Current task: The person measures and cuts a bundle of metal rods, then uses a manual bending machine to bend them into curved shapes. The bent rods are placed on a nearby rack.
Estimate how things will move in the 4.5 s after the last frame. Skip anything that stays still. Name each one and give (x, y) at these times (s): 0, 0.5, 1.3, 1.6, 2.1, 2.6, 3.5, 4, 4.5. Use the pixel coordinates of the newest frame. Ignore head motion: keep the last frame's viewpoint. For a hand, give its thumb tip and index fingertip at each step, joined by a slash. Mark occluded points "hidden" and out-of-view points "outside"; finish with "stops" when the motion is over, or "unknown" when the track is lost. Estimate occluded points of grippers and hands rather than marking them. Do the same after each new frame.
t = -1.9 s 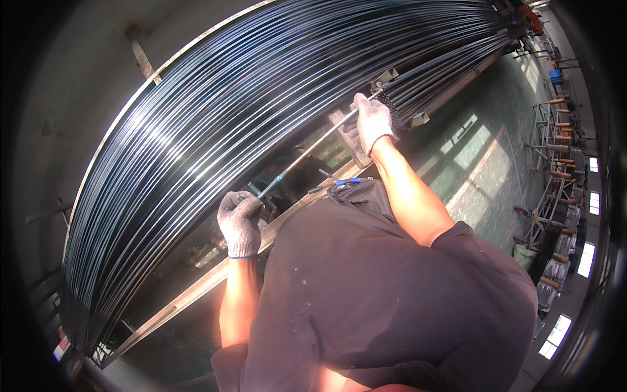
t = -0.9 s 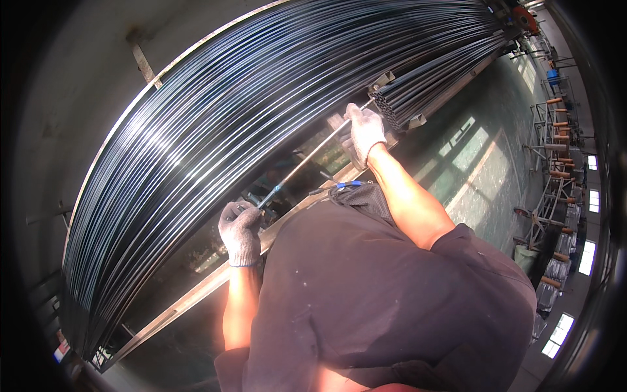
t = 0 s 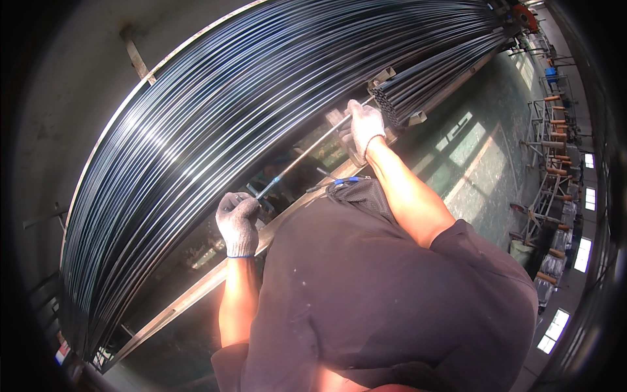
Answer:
thin metal rod tool with T-handle: (311, 149) (308, 146) (305, 149) (305, 143) (292, 156) (270, 129) (313, 230) (281, 257) (290, 253)
left hand: (253, 201)/(244, 208) (250, 200)/(241, 205) (250, 207)/(240, 213) (248, 195)/(238, 203) (235, 220)/(229, 225) (229, 210)/(225, 218) (265, 266)/(258, 269) (272, 307)/(267, 309) (292, 301)/(287, 305)
right hand: (351, 100)/(347, 115) (350, 97)/(346, 109) (343, 99)/(338, 112) (348, 98)/(342, 109) (324, 106)/(321, 119) (310, 110)/(310, 107) (331, 207)/(327, 213) (278, 238)/(279, 247) (282, 236)/(283, 244)

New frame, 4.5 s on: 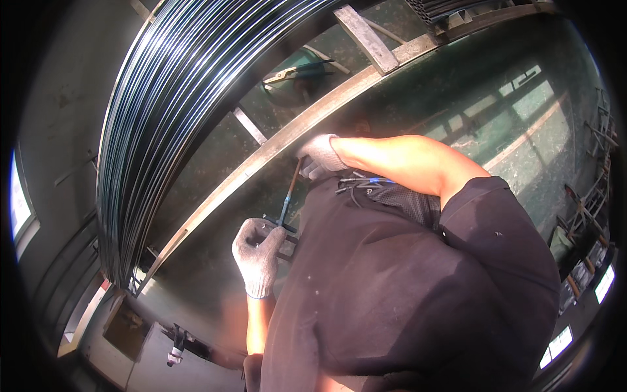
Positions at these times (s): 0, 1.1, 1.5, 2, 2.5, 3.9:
bundle of long dark metal rods: hidden hidden (265, 35) (254, 31) (258, 25) (248, 4)
left hand: (280, 230)/(274, 235) (292, 134)/(287, 127) (223, 96)/(215, 90) (216, 76)/(212, 74) (224, 77)/(221, 69) (171, 82)/(173, 83)
right hand: (297, 154)/(299, 164) (306, 3)/outside outside (289, 6)/(289, 3) (300, 2)/outside outside

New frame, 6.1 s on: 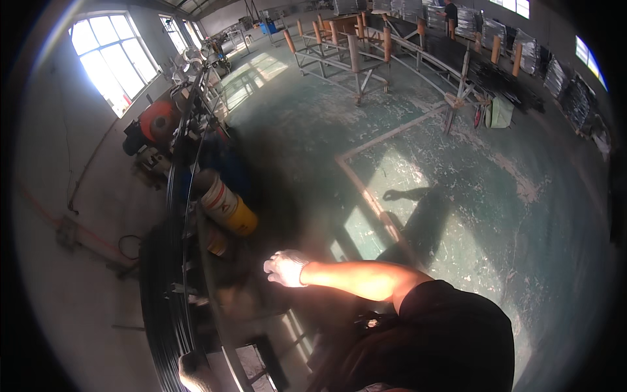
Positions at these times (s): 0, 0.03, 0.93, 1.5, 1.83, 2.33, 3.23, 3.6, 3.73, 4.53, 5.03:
bundle of long dark metal rods: (179, 235) (176, 230) (181, 136) (187, 104) (186, 98) (189, 90) (190, 96) (192, 92) (193, 92) (195, 81) (196, 80)
left hand: (196, 358)/(195, 356) (194, 351)/(192, 348) (178, 170)/(176, 167) (184, 118)/(183, 114) (181, 110)/(178, 108) (192, 92)/(189, 91) (187, 101)/(186, 101) (191, 97)/(190, 98) (195, 93)/(194, 93) (198, 81)/(196, 80) (199, 80)/(197, 78)
right hand: (270, 276)/(271, 269) (268, 269)/(269, 262) (259, 121)/(261, 122) (204, 73)/(199, 80) (194, 82)/(193, 84) (193, 92)/(193, 91) (188, 93)/(190, 95) (192, 90)/(194, 93) (194, 91)/(195, 93) (207, 79)/(208, 80) (206, 71)/(207, 72)

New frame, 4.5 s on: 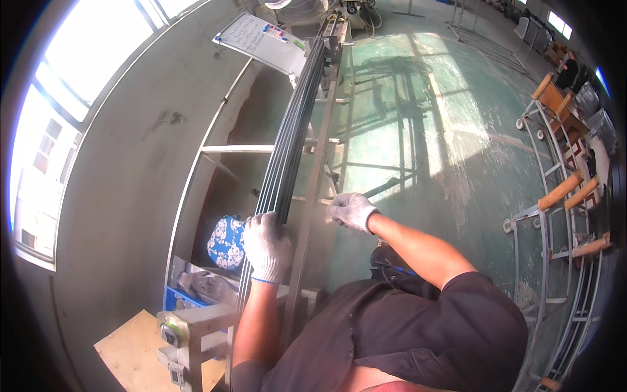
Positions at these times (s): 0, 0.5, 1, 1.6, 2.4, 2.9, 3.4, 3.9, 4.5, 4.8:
bundle of long dark metal rods: (263, 230) (272, 178) (285, 129) (278, 163) (279, 160) (283, 154) (291, 146) (291, 139) (288, 142) (279, 158)
left hand: (280, 227)/(272, 215) (296, 146)/(289, 133) (303, 104)/(299, 99) (294, 118)/(292, 117) (305, 116)/(287, 103) (311, 117)/(288, 111) (304, 112)/(292, 109) (304, 114)/(291, 110) stops
right hand: (328, 208)/(333, 214) (343, 106)/(342, 105) (314, 57)/(311, 58) (312, 70)/(311, 72) (308, 77)/(297, 78) (314, 78)/(304, 77) (319, 76)/(306, 74) (319, 76)/(306, 74) (318, 76)/(305, 75) (308, 83)/(300, 83)

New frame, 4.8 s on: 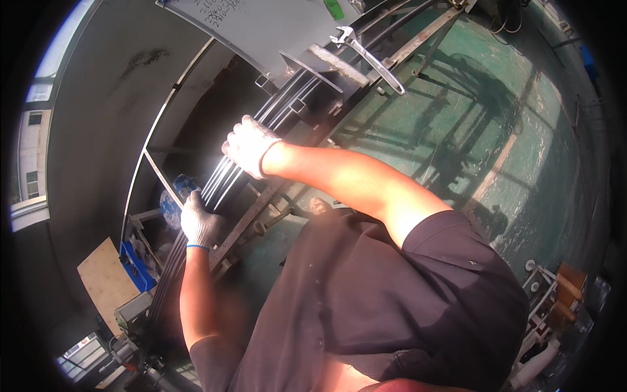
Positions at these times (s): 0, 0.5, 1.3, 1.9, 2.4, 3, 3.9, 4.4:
bundle of long dark metal rods: (208, 199) (193, 201) (194, 203) (174, 270) (161, 309) (161, 309) (150, 333) (149, 321)
left hand: (215, 216)/(201, 196) (208, 220)/(195, 195) (201, 220)/(189, 200) (280, 299)/(274, 290) (288, 317)/(289, 313) (270, 332)/(272, 331) (209, 362)/(211, 361) (166, 359)/(165, 359)
right hand: (244, 161)/(236, 149) (231, 160)/(231, 151) (227, 163)/(228, 157) (273, 123)/(244, 114) (214, 265)/(199, 270) (184, 344)/(182, 348) (153, 351)/(150, 349) (147, 339)/(146, 337)

